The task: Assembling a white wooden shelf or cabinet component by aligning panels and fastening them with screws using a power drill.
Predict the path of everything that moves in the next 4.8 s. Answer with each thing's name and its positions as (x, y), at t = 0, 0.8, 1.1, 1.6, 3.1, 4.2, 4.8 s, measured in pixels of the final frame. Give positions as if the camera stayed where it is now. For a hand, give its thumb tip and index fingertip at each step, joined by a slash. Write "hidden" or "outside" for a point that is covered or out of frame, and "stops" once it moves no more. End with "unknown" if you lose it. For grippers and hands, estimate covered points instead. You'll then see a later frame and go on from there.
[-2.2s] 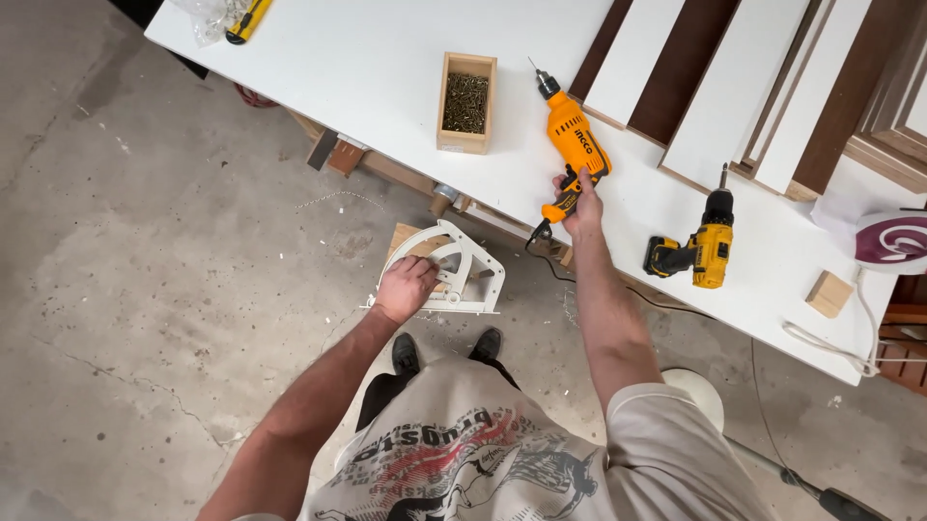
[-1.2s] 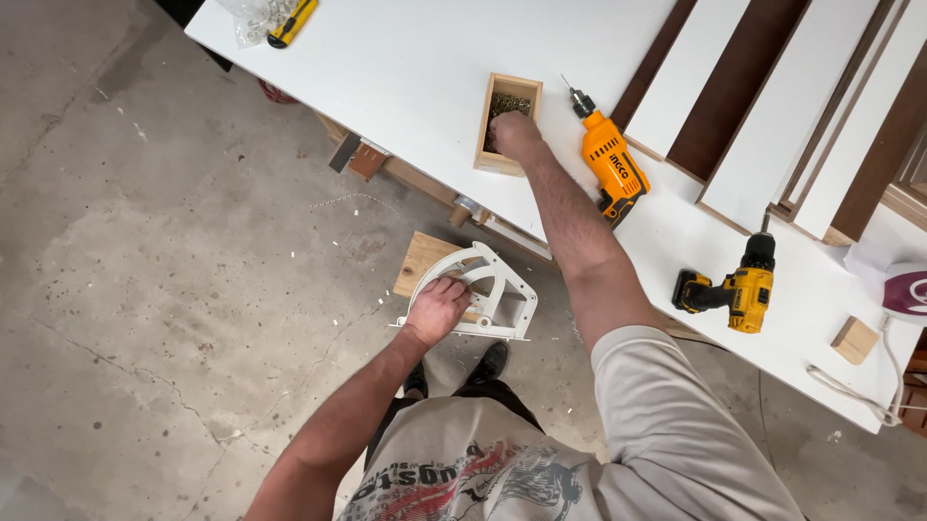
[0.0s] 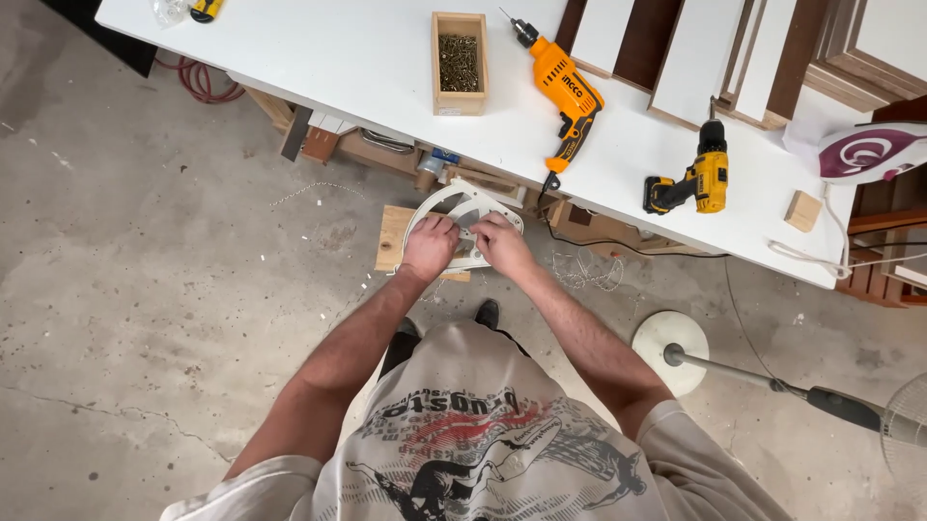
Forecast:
yellow cordless drill: (707, 178) (707, 178) (707, 178) (707, 178) (707, 178) (546, 233) (515, 236)
right hand: (476, 235)/(470, 231) (468, 236)/(465, 234) (466, 239)/(465, 239) (466, 235)/(461, 233) (490, 225)/(494, 214) (536, 252)/(551, 247) (502, 264)/(526, 261)

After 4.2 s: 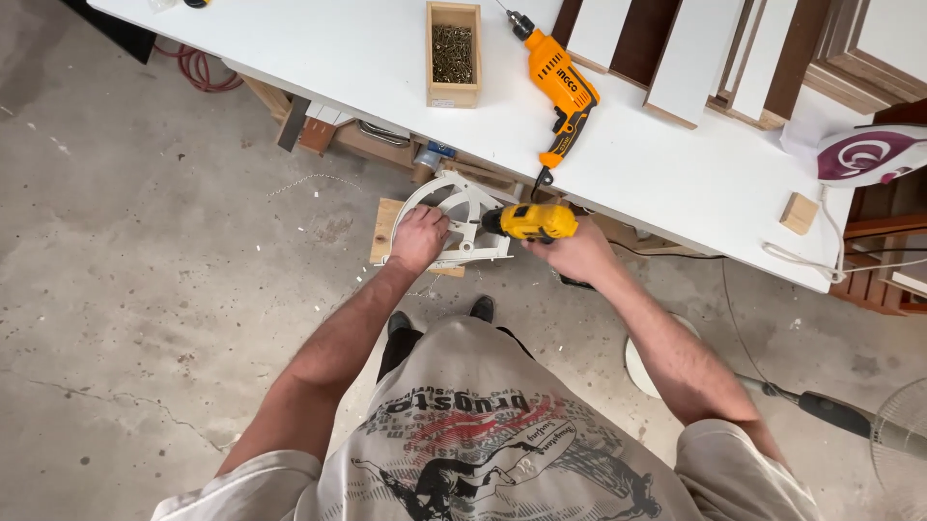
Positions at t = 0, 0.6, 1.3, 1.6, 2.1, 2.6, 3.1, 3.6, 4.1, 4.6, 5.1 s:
yellow cordless drill: (536, 223) (502, 226) (505, 220) (479, 207) (482, 206) (485, 204) (481, 199) (481, 200) (481, 201) (553, 199) (677, 178)
left hand: (448, 231)/(444, 223) (450, 229)/(444, 226) (448, 228)/(443, 227) (449, 229)/(443, 228) (452, 231)/(447, 222) (454, 227)/(448, 222) (455, 231)/(452, 221) (456, 230)/(451, 220) (453, 228)/(449, 223) (443, 235)/(441, 226) (400, 183)/(385, 173)
right hand: (525, 242)/(540, 236) (491, 253)/(516, 251) (496, 246)/(517, 236) (486, 240)/(508, 226) (484, 238)/(510, 220) (492, 230)/(509, 223) (485, 224)/(502, 208) (490, 222)/(504, 214) (489, 223)/(503, 220) (530, 213)/(542, 198) (653, 170)/(661, 169)

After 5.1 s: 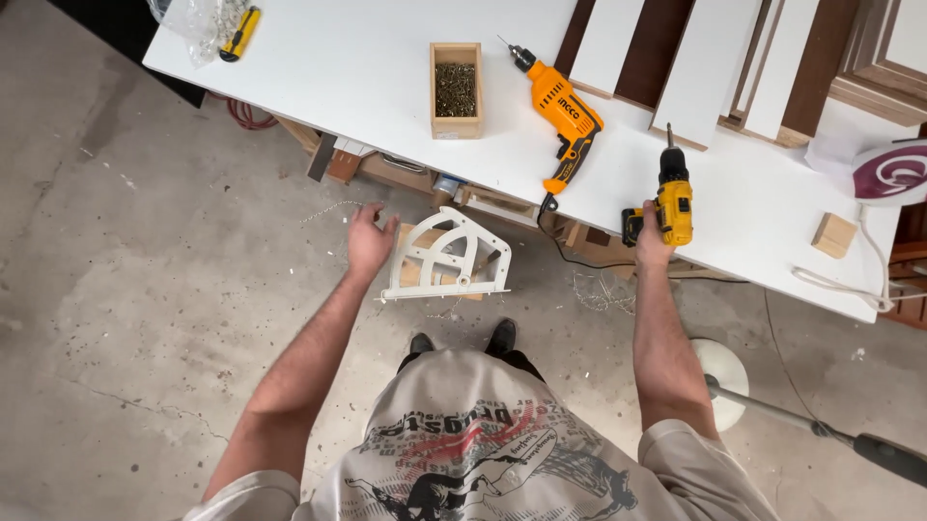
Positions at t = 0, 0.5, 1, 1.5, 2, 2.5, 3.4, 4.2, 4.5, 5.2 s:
orange corded drill: (563, 107) (563, 107) (561, 109) (561, 114) (574, 129) (547, 221) (427, 242) (422, 243) (418, 243) (408, 243)
wooden box of screws: (456, 90) (456, 90) (452, 109) stops
left hand: (396, 218)/(383, 209) (453, 135)/(445, 121) (453, 127)/(452, 132) (459, 114)/(461, 118) (390, 227)/(394, 224) (416, 267)/(414, 255) (420, 263)/(424, 255) (416, 263)/(417, 259) (415, 264)/(416, 256) (411, 265)/(412, 251)
right hand: (645, 202)/(655, 199) (640, 229)/(658, 236) (553, 152)/(574, 160) (580, 128)/(568, 145) (599, 161)/(584, 170) (561, 271)/(567, 260) (417, 282)/(441, 276) (412, 275)/(431, 269) (412, 276)/(432, 269) (395, 276)/(422, 262)

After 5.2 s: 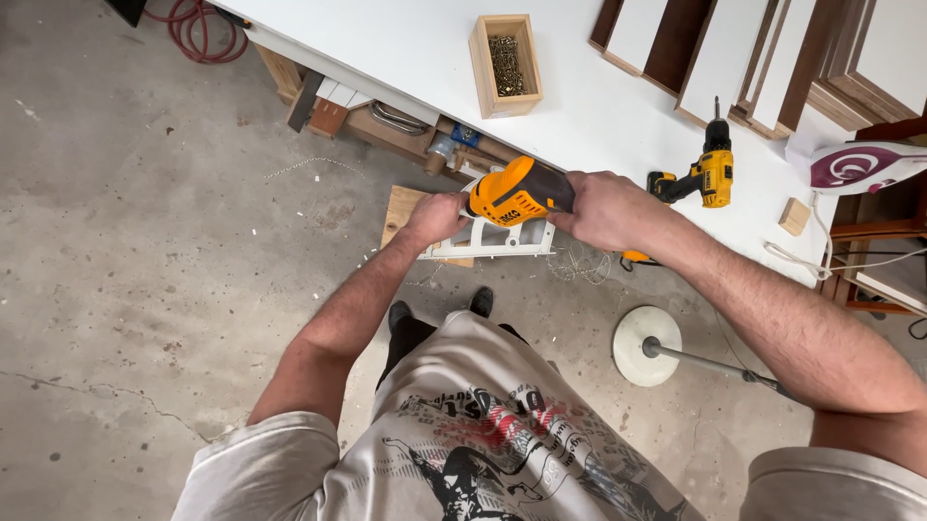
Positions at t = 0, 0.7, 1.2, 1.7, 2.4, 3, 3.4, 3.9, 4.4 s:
orange corded drill: (520, 194) (517, 193) (567, 181) (645, 142) (605, 83) stops
yellow cordless drill: (714, 175) (714, 175) (714, 175) (714, 175) (714, 175) (714, 175) (705, 183) (628, 221) (558, 206)
small metal screw: hidden hidden hidden hidden hidden hidden (549, 200) (518, 206) (477, 212)
left hand: (469, 221)/(467, 207) (470, 223)/(462, 208) (465, 220)/(464, 206) (463, 219)/(461, 223) (536, 267)/(532, 260) (556, 232)/(549, 226) (546, 205)/(543, 197) (508, 212)/(508, 200) (474, 220)/(477, 209)
right hand: (556, 222)/(568, 210) (554, 216)/(566, 211) (630, 214)/(631, 207) (669, 176)/(650, 180) (626, 107)/(606, 123) (666, 192)/(698, 200) (672, 179)/(669, 199) (595, 237)/(606, 255) (553, 240)/(562, 251)

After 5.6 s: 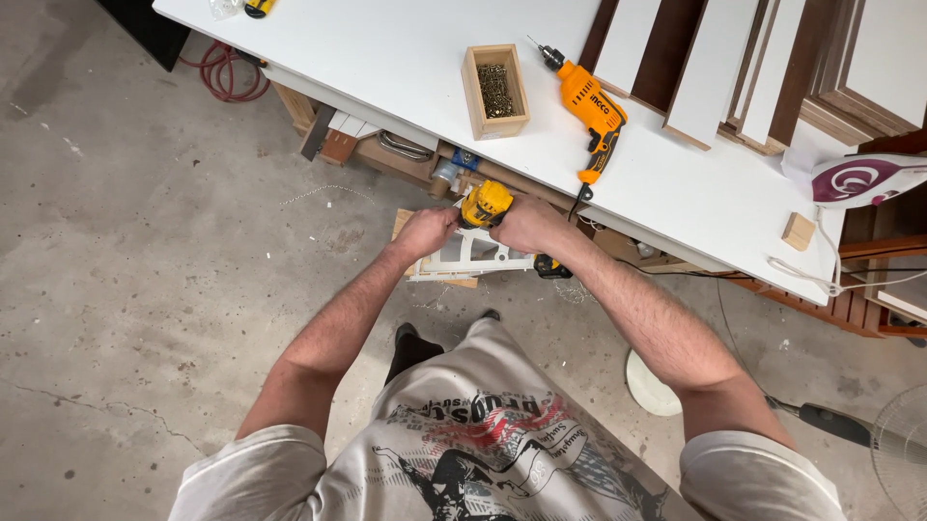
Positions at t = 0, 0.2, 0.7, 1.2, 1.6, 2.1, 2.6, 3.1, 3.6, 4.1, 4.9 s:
yellow cordless drill: (487, 204) (487, 205) (486, 201) (475, 203) (478, 214) (653, 222) (714, 186) stops
white shelf assembly with curved brackets: (474, 247) (475, 246) (480, 244) (479, 249) (473, 248) (487, 232) (480, 234) (480, 233) (490, 229) (374, 268) (378, 305)
left hand: (454, 226)/(456, 225) (450, 226)/(451, 211) (449, 224)/(445, 216) (446, 224)/(446, 218) (445, 224)/(442, 218) (464, 223)/(450, 219) (440, 214)/(442, 216) (423, 238)/(423, 216) (459, 240)/(450, 235) (437, 243)/(422, 223) (395, 338)/(384, 330)
right hand: (491, 233)/(504, 242) (494, 231)/(506, 240) (492, 230)/(504, 226) (491, 226)/(497, 223) (493, 240)/(504, 233) (619, 219)/(627, 219) (686, 181)/(685, 180) (570, 267)/(567, 259) (475, 280)/(492, 261) (461, 216)/(406, 215) (463, 213)/(421, 254)

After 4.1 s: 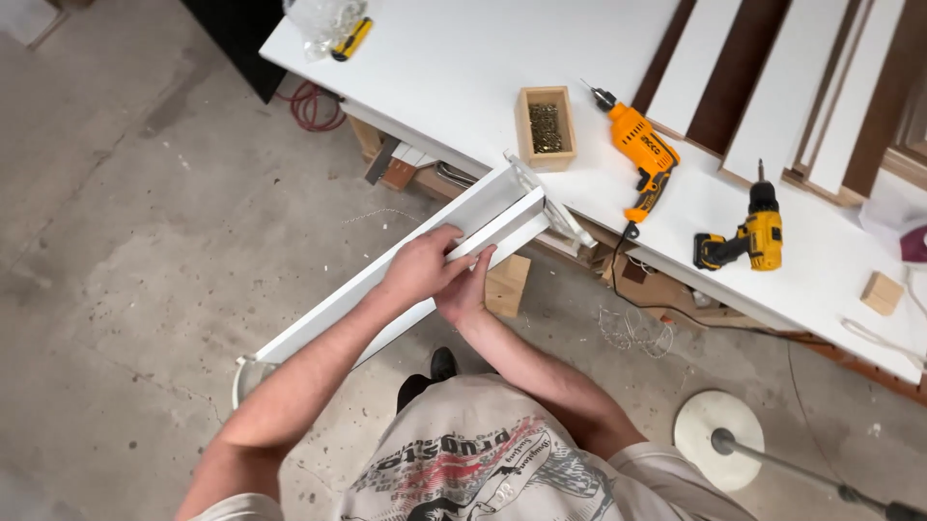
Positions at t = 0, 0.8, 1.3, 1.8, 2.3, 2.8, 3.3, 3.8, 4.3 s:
white shelf assembly with curved brackets: (408, 282) (407, 317) (405, 321) (426, 283) (435, 261) (408, 298) (408, 302) (359, 329) (504, 181)
left hand: (468, 263)/(457, 244) (419, 352)/(411, 343) (422, 340)/(410, 333) (424, 287)/(413, 281) (391, 200)/(353, 220) (400, 233)/(353, 267) (391, 272)/(354, 287) (172, 335)/(175, 340) (281, 266)/(295, 253)
right hand: (495, 241)/(445, 237) (496, 238)/(453, 273) (486, 245)/(437, 271) (454, 243)/(408, 253) (400, 303)/(382, 269) (444, 371)/(438, 336) (469, 249)/(416, 219) (344, 261)/(303, 220) (730, 17)/(752, 12)

